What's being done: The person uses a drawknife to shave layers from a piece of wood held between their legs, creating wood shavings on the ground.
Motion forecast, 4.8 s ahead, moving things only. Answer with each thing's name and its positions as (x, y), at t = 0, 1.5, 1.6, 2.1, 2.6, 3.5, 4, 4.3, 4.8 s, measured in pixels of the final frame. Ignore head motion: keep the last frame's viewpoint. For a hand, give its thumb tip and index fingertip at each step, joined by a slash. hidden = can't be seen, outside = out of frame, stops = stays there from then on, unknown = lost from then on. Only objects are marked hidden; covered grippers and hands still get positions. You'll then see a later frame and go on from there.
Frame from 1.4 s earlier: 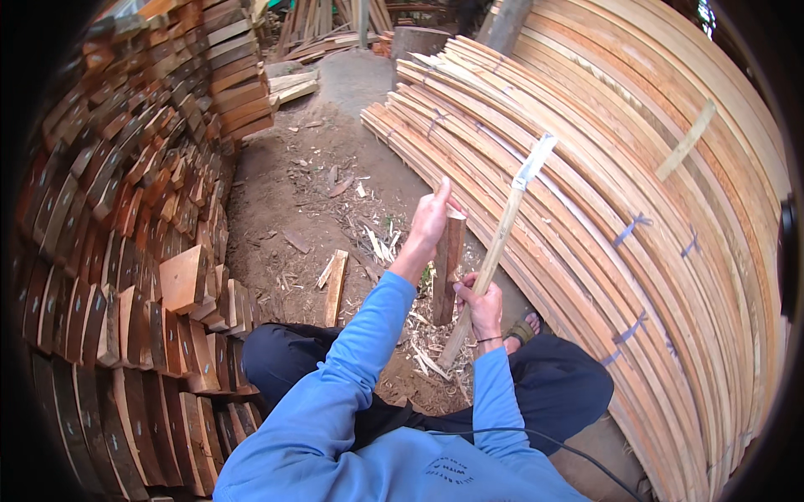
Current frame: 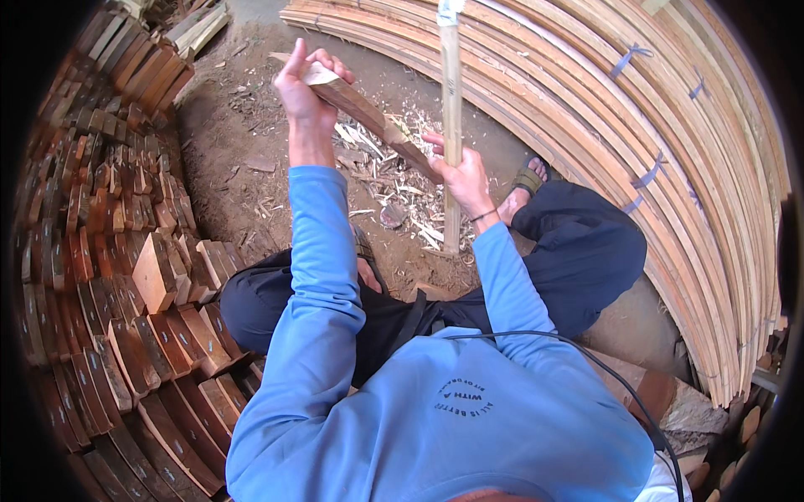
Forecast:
brown carved piece of wood: (372, 119) (386, 126) (384, 126) (383, 129) (389, 135) (380, 115) (383, 119) (382, 112) (381, 107)
long wooden-handled knife: (452, 113) (445, 115) (442, 113) (438, 92) (461, 93) (435, 104) (454, 114) (441, 106) (464, 93)
left hand: (298, 45)/(323, 62) (339, 40)/(350, 64) (338, 39)/(352, 58) (334, 36)/(356, 57) (318, 41)/(344, 56) (293, 39)/(326, 53) (306, 36)/(335, 54) (302, 37)/(333, 51) (291, 47)/(331, 51)
right hand: (431, 157)/(427, 140) (419, 147)/(423, 151) (420, 143)/(422, 149) (401, 144)/(407, 129) (420, 125)/(417, 123) (415, 150)/(422, 141) (430, 142)/(428, 137) (419, 147)/(424, 136) (419, 141)/(426, 137)

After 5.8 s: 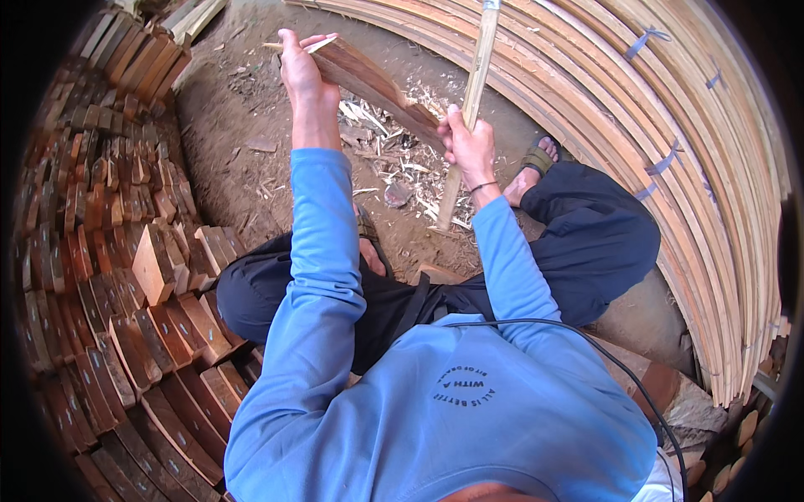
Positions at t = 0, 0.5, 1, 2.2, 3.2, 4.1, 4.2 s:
brown carved piece of wood: (382, 93) (364, 102) (366, 96) (355, 104) stops
long wooden-handled knife: (475, 88) (438, 149) (408, 152) (399, 148) (398, 154) (407, 125) (403, 140)
left hand: (278, 37)/(321, 35) (301, 68)/(319, 65) (308, 78)/(323, 73) (296, 95)/(307, 89) (306, 93)/(318, 88) (301, 95)/(312, 88) (300, 93)/(311, 88)
right hand: (449, 110)/(443, 125) (448, 187)/(441, 184) (434, 203)/(443, 210) (422, 205)/(431, 213) (423, 212)/(432, 225) (425, 186)/(434, 198) (419, 199)/(428, 210)

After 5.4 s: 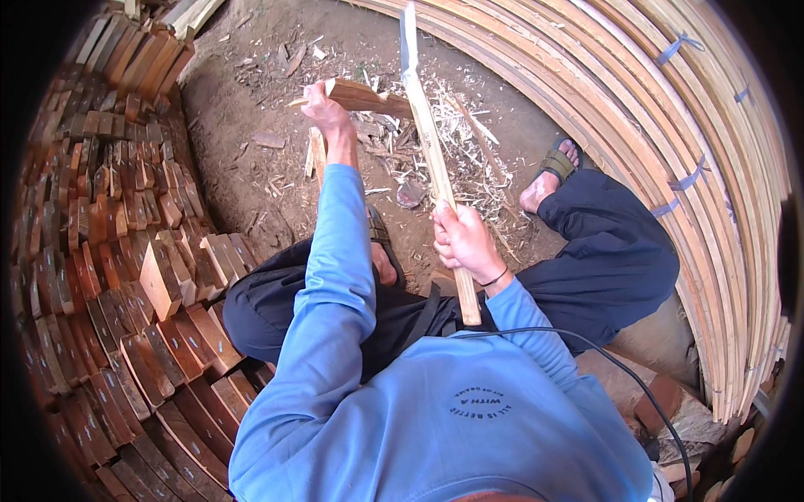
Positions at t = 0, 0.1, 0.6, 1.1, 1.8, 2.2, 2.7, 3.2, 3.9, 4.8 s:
brown carved piece of wood: (368, 100) (366, 100) (365, 103) (369, 101) (363, 108) (367, 104) (364, 106) (358, 111) stops
long wooden-handled knife: (431, 148) (426, 143) (408, 160) (418, 152) (411, 145) (413, 174) (419, 145) (429, 129) (418, 135) (410, 155)
left hand: (318, 85)/(330, 85) (315, 85)/(327, 85) (310, 87)/(323, 84) (315, 85)/(326, 85) (297, 98)/(309, 92) (311, 88)/(324, 87) (299, 93)/(312, 89) (287, 108)/(301, 98) stops

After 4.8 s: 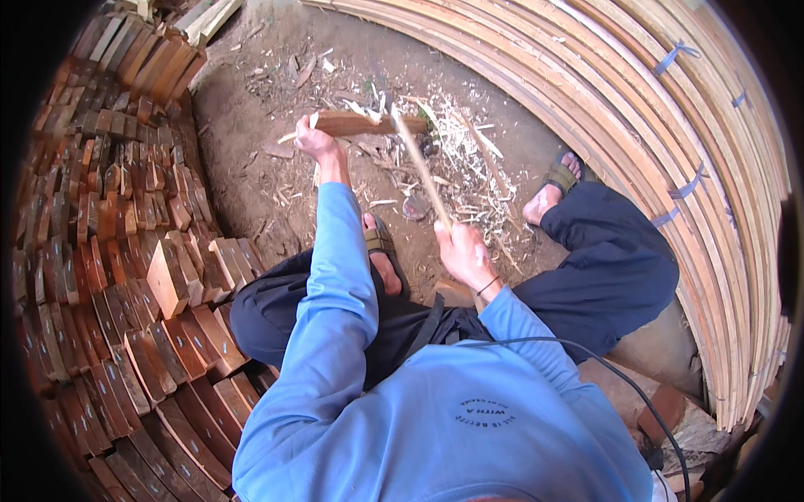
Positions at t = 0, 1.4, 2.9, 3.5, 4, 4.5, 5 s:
long wooden-handled knife: (420, 166) (433, 153) (416, 163) (421, 160) (416, 170) (414, 160) (420, 154)

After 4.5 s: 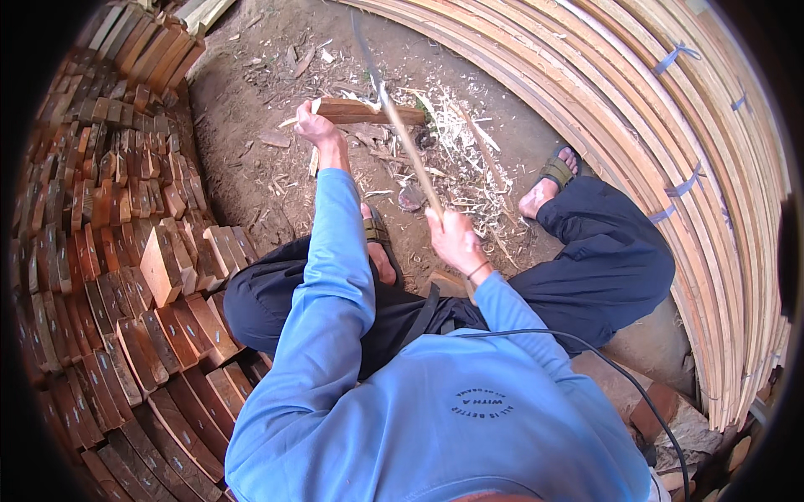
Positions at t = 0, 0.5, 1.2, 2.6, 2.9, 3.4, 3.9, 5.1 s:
right hand: (430, 213)/(439, 230) (429, 202)/(439, 217) (426, 213)/(436, 228) (427, 214)/(436, 227) (425, 212)/(437, 228) (437, 202)/(443, 210) (435, 206)/(442, 216) (432, 191)/(442, 205)

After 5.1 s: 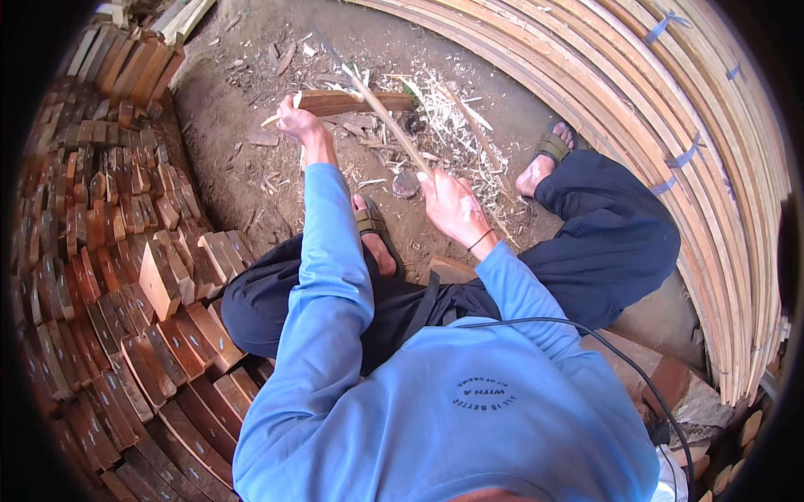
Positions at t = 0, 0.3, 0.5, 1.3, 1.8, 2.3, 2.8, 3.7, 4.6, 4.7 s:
brown carved piece of wood: (352, 102) (351, 102) (353, 101) (349, 102) (356, 100) (349, 101) (356, 102) (397, 47) (391, 49) (389, 50)
long wooden-handled knife: (391, 124) (400, 110) (399, 135) (388, 117) (398, 137) (391, 114) (402, 141) (622, 80) (571, 50) (569, 49)
left hand: (285, 98)/(294, 93) (282, 102)/(291, 95) (281, 97)/(291, 91) (283, 100)/(292, 92) (284, 100)/(294, 92) (285, 100)/(291, 94) (286, 95)/(296, 88) outside outside outside
right hand: (424, 176)/(436, 189) (434, 169)/(444, 185) (432, 173)/(444, 192) (423, 180)/(432, 192) (427, 183)/(438, 197) (423, 177)/(432, 194) (433, 186)/(446, 197) (619, 127)/(621, 153) (567, 105)/(564, 123) (565, 105)/(561, 122)

